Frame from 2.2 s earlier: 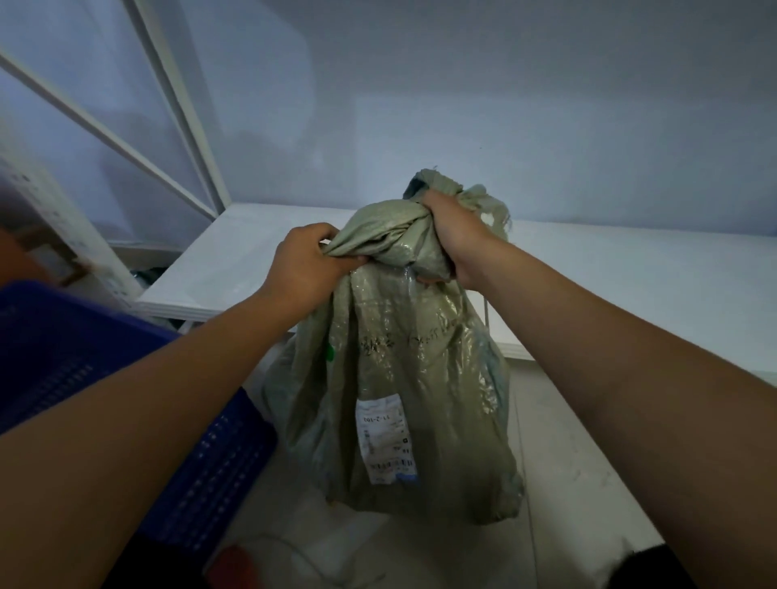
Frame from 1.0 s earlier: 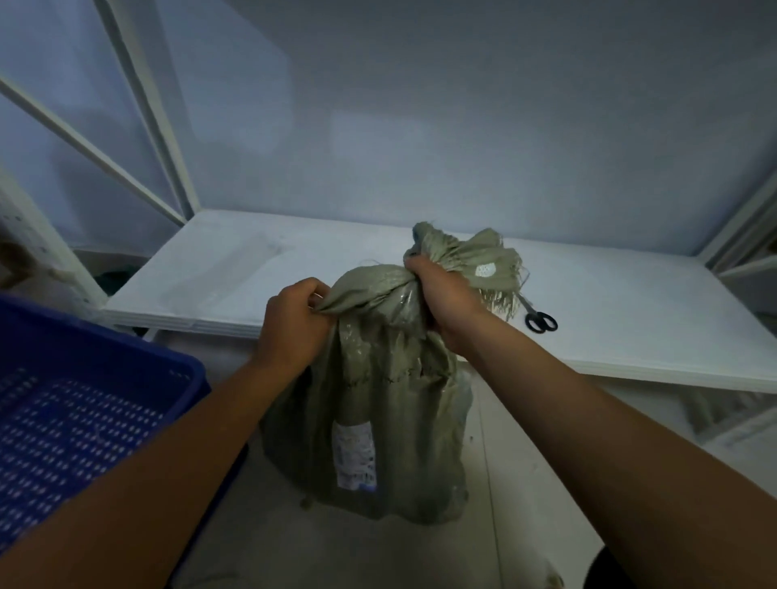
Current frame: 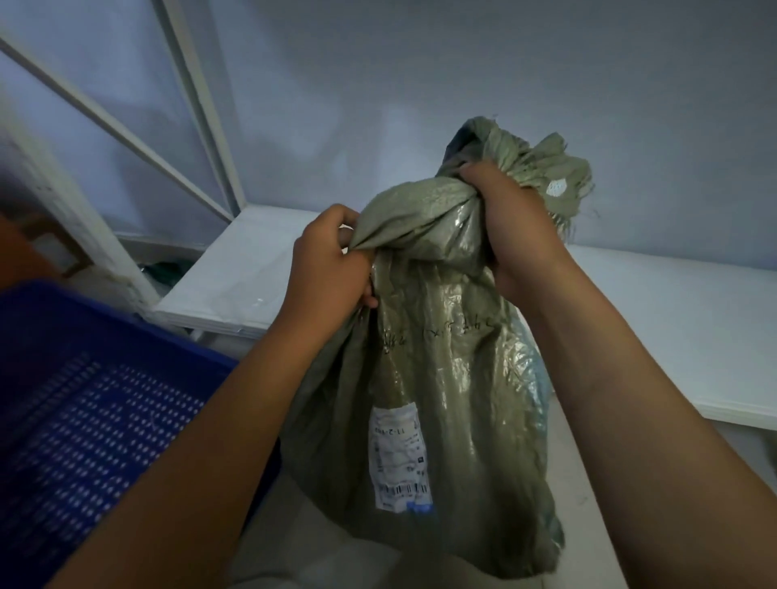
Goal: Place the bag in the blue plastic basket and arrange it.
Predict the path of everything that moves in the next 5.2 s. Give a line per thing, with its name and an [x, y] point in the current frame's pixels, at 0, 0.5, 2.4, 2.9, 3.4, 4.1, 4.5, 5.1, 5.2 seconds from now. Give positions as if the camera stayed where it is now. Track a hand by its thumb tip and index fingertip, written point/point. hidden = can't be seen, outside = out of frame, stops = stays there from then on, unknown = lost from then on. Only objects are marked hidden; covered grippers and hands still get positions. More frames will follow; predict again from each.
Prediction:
green woven sack with label: [427, 358] [358, 280] hidden hidden hidden [80, 448] [77, 470] [66, 479] [63, 483]
left hand: [371, 232]/[366, 239] [272, 152]/[288, 151] unknown
right hand: [457, 167]/[448, 192] [392, 72]/[392, 96] unknown

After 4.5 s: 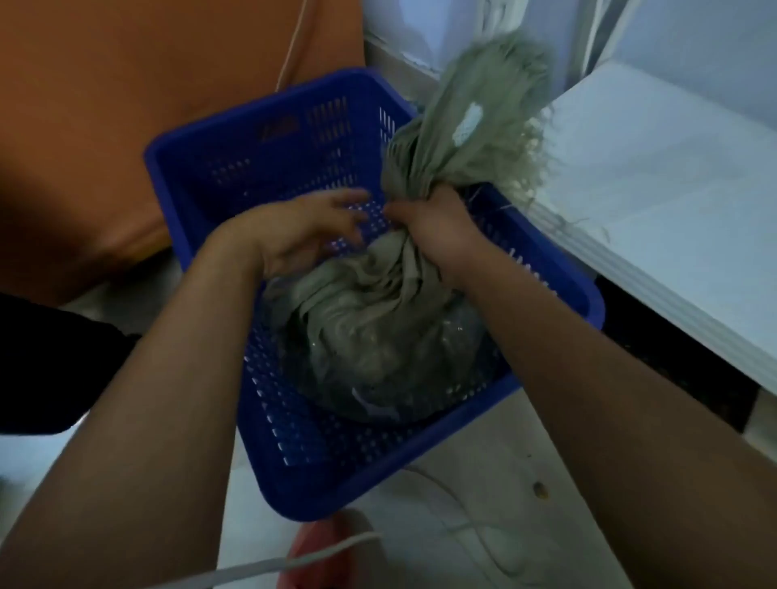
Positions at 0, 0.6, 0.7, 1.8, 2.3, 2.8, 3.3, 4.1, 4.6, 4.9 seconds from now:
green woven sack with label: [382, 310] [370, 312] [367, 314] [373, 305] [367, 312] [352, 339] [360, 315] [372, 341] [373, 302] [369, 323]
left hand: [369, 231]/[379, 207] [388, 173]/[391, 174] [359, 165]/[360, 158] [292, 141]/[297, 121] [286, 140]/[322, 184] [288, 171]/[289, 172] [277, 155]/[282, 182] [353, 310]/[332, 288] [302, 237]/[314, 243] [386, 266]/[340, 235]
right hand: [387, 210]/[386, 190] [343, 221]/[349, 185] [344, 232]/[346, 229] [371, 257]/[355, 245] [392, 260]/[394, 266] [328, 283]/[339, 286] [404, 284]/[393, 282] [402, 257]/[430, 270] [430, 232]/[426, 236] [403, 206]/[413, 186]

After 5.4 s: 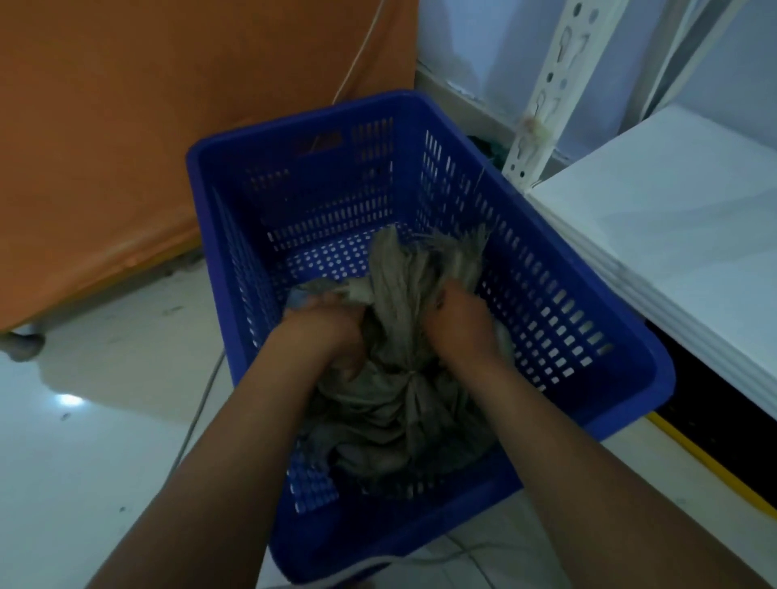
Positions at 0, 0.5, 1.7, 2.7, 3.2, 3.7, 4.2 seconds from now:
green woven sack with label: [398, 376] [400, 369] [390, 379] [388, 384] [396, 392] stops
left hand: [354, 367]/[361, 304] [412, 391]/[424, 348] [401, 389]/[370, 297] [402, 387]/[361, 301] [403, 387]/[366, 303] [408, 372]/[384, 273] [408, 402]/[373, 311]
right hand: [429, 296]/[430, 304] [433, 280]/[495, 248] [398, 321]/[409, 287] [388, 341]/[405, 302] [419, 290]/[435, 249] [398, 311]/[406, 278] [394, 328]/[399, 307]

